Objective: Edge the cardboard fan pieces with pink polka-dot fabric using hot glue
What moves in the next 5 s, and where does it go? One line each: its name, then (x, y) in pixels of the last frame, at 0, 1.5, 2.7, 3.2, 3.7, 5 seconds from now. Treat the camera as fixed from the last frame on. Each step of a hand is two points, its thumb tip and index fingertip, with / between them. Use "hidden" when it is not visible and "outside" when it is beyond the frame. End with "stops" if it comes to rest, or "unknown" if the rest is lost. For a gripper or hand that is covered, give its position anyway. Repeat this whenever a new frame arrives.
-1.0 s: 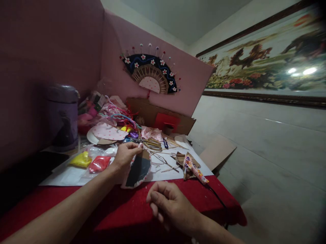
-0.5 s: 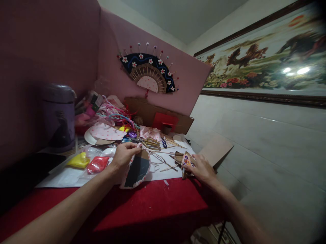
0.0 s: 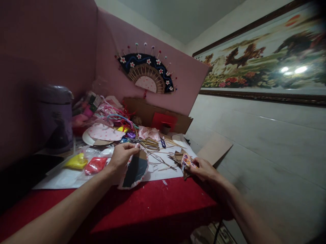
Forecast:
semicircular cardboard piece with pink fabric edging: (135, 168) (174, 154) (134, 166) (134, 170) (134, 172) (134, 173)
floral-patterned hot glue gun: (190, 165) (190, 159) (151, 144) (152, 147) stops
left hand: (143, 148)/(140, 150) (174, 141)/(172, 138) (138, 147)/(135, 151) (137, 152)/(136, 155) (138, 153)/(138, 157) (139, 154)/(139, 158)
right hand: (189, 167)/(191, 167) (190, 165)/(190, 158) (147, 148)/(143, 161) (149, 150)/(147, 161) (150, 150)/(147, 162) (150, 151)/(149, 163)

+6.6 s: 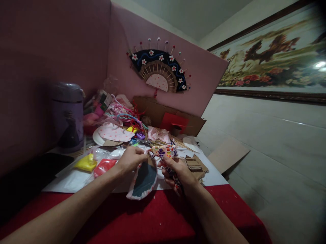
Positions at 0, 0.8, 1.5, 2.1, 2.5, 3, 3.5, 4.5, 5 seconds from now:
floral-patterned hot glue gun: (167, 155) (166, 155) (186, 162) (197, 166) (194, 168) (200, 172) stops
left hand: (149, 157)/(147, 162) (149, 158)/(147, 163) (147, 157)/(146, 160) (148, 157)/(148, 160) (156, 159)/(157, 161) (159, 162)/(153, 162) (159, 164)/(152, 163) (155, 164)/(151, 162) (156, 161)/(152, 161)

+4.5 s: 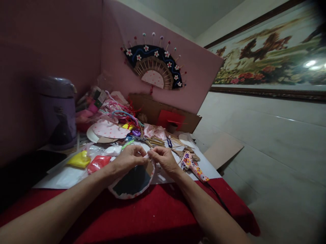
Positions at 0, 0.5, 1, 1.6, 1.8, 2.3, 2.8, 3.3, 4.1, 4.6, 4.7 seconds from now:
left hand: (149, 160)/(146, 158) (150, 156)/(146, 156) (151, 154)/(146, 154) (150, 154)/(146, 154) (150, 155)/(146, 154) (149, 154)/(146, 154) (150, 154)/(146, 153) stops
right hand: (149, 151)/(151, 158) (156, 143)/(148, 153) (157, 150)/(148, 149) (162, 155)/(156, 139) (159, 157)/(153, 142) (163, 157)/(156, 141) (164, 155)/(157, 141) (167, 155)/(164, 139) (161, 156)/(158, 138) stops

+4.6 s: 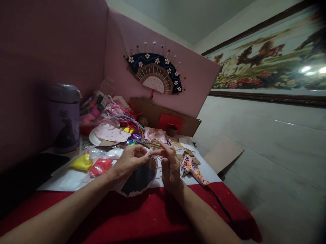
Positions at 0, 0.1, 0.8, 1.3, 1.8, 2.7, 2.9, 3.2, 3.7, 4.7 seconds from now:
semicircular cardboard piece with pink fabric edging: (139, 174) (139, 174) (138, 175) (139, 174) (139, 174) (139, 172) (142, 167) (140, 164) (140, 162) (144, 151)
left hand: (153, 157)/(149, 156) (153, 157)/(150, 156) (151, 156)/(148, 155) (151, 155)/(148, 155) (152, 155)/(149, 155) (149, 154)/(147, 152) (147, 150)/(145, 149) (144, 148)/(142, 146) (142, 147)/(139, 146) (149, 150)/(149, 152)
right hand: (164, 159)/(160, 142) (162, 159)/(159, 142) (164, 158)/(160, 141) (163, 158)/(161, 140) (165, 159)/(160, 142) (169, 156)/(165, 142) (170, 156)/(167, 143) (168, 161)/(161, 147) (163, 168)/(155, 153) (157, 165)/(150, 150)

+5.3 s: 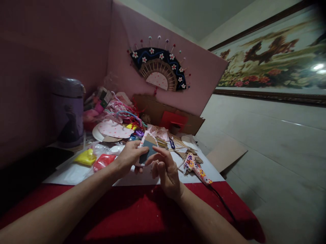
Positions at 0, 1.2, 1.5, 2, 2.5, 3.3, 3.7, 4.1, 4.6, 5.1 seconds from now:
right hand: (161, 163)/(154, 148) (161, 167)/(155, 151) (160, 168)/(154, 151) (162, 163)/(162, 149) (162, 166)/(162, 152) (154, 164)/(151, 152) stops

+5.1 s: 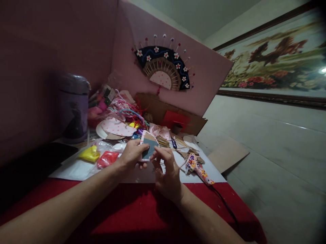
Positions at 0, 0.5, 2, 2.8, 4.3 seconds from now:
semicircular cardboard piece with pink fabric edging: (149, 146) (150, 147) (149, 138) stops
left hand: (153, 146)/(151, 149) (153, 148)/(153, 150) (152, 138)/(150, 139) (150, 137)/(146, 137) (152, 139)/(148, 138)
right hand: (159, 163)/(155, 149) (156, 162)/(154, 149) (152, 154)/(152, 158) (153, 150)/(155, 156) (152, 149)/(154, 156)

